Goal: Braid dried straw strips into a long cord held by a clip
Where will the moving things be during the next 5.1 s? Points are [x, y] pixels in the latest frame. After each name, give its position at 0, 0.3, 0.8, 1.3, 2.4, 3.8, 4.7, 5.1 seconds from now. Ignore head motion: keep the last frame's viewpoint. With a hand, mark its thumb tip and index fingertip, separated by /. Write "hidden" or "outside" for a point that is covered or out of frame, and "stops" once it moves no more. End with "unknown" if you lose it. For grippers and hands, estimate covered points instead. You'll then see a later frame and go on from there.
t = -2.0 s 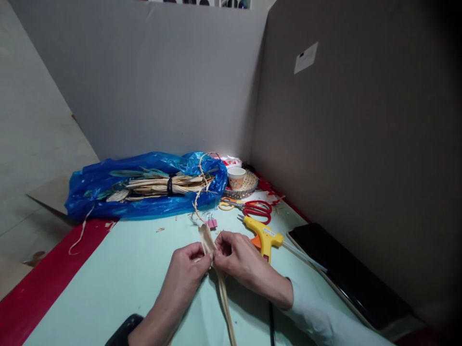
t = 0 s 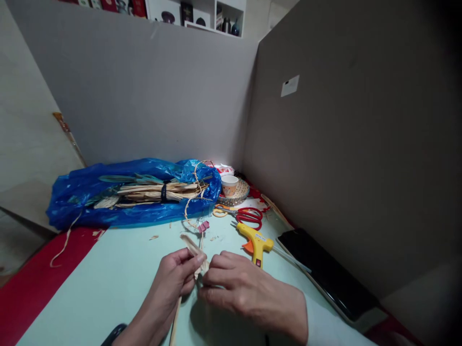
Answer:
narrow straw strip: [198, 256] [204, 265] [247, 202] [208, 262] [206, 271] hidden [252, 315] [266, 336]
left hand: [209, 253]/[205, 263] [208, 252]/[204, 262] [205, 250]/[208, 257] [208, 257]/[200, 259] [210, 259]/[203, 262] [208, 263]/[200, 269] [210, 263]/[205, 260] [211, 271]/[207, 270]
right hand: [203, 305]/[207, 303] [214, 294]/[211, 291] [243, 200]/[241, 215] [209, 263]/[212, 270] [216, 287]/[211, 290] [208, 291]/[206, 295] [207, 263]/[200, 277] [214, 266]/[212, 282]

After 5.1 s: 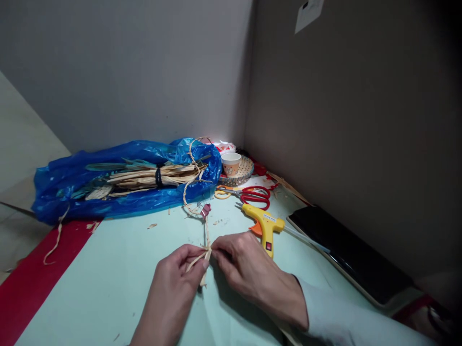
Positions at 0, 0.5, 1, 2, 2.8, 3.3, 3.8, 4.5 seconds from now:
narrow straw strip: [283, 329] [272, 315] [268, 302] [269, 305] [261, 303] [265, 304] hidden hidden
left hand: [215, 259]/[211, 258] [206, 254]/[210, 256] [210, 248]/[210, 263] [213, 256]/[206, 260] unknown
right hand: [218, 254]/[217, 270] [212, 251]/[211, 263] [211, 251]/[212, 267] [212, 254]/[214, 271] [212, 254]/[206, 270] [212, 252]/[210, 272] [219, 259]/[222, 271] [218, 274]/[215, 277]

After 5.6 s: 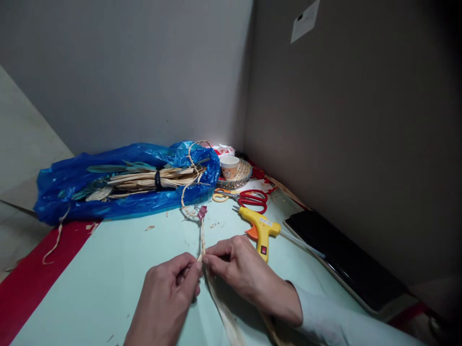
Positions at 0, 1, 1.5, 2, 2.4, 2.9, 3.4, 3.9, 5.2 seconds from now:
left hand: [204, 260]/[197, 289] [205, 259]/[206, 259] [209, 256]/[206, 261] [208, 249]/[207, 266] [211, 257]/[206, 270] [214, 257]/[204, 273] [210, 256]/[202, 269] [207, 257]/[199, 262] [204, 264]/[201, 279]
right hand: [209, 262]/[217, 281] [203, 260]/[203, 280] [207, 259]/[201, 273] [207, 255]/[200, 268] [210, 265]/[203, 250] [213, 264]/[220, 275] [209, 290]/[202, 291] [200, 265]/[201, 283] [203, 265]/[208, 269]

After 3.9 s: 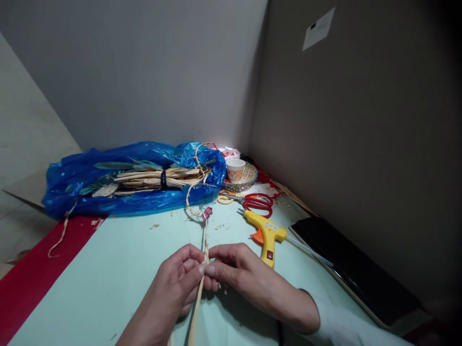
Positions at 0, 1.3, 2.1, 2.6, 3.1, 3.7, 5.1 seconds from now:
wide straw strip: [296, 200] [296, 200] [296, 200] [296, 200] [296, 200] [275, 183] [256, 252]
left hand: [214, 259]/[205, 265] [210, 266]/[207, 282] [215, 264]/[208, 281] [218, 266]/[210, 280] unknown
right hand: [207, 268]/[207, 285] [209, 268]/[214, 272] [219, 270]/[222, 281] [217, 276]/[220, 284] [242, 228]/[244, 237] [275, 198]/[277, 190] [250, 236]/[238, 230]

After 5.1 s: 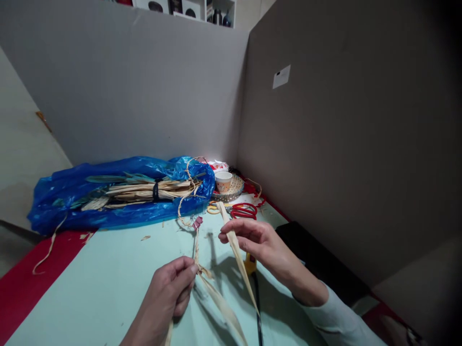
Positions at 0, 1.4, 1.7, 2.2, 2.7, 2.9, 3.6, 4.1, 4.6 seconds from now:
wide straw strip: [237, 252] [212, 271] [214, 266] [214, 267] [209, 278] [208, 283] [219, 284] [214, 291] [205, 318]
left hand: [203, 260]/[193, 279] [205, 262]/[202, 265] [204, 261]/[201, 262] [201, 254]/[203, 265] [199, 259]/[198, 272] [199, 256]/[197, 273] [204, 266]/[206, 274] [200, 264]/[201, 271] [201, 267]/[202, 263]
right hand: [232, 239]/[223, 234] [213, 270]/[218, 290] [215, 265]/[219, 283] [216, 265]/[221, 287] [213, 270]/[213, 300] [206, 273]/[206, 293] [192, 297]/[187, 289] [197, 261]/[196, 269] [198, 269]/[194, 281]

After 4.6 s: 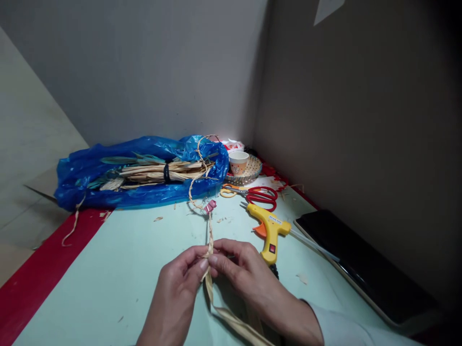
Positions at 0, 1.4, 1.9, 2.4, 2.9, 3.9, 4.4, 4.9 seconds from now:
braided straw cord: [211, 236] [209, 245] [212, 240] [212, 240] [208, 243] stops
wide straw strip: [218, 309] [231, 320] [258, 314] [266, 329] [270, 343] [269, 336] [262, 339] [264, 341]
left hand: [213, 255]/[214, 249] [206, 289]/[213, 288] [220, 268]/[221, 262] [218, 261]/[216, 265] [216, 264]/[210, 271] [215, 270]/[211, 269] [206, 267]/[204, 283] [212, 294]/[226, 297]
right hand: [210, 257]/[206, 268] [208, 264]/[209, 272] [212, 264]/[214, 270] [215, 264]/[212, 277] [223, 269]/[224, 283] [202, 269]/[212, 285] [209, 263]/[212, 291] [208, 268]/[221, 293]

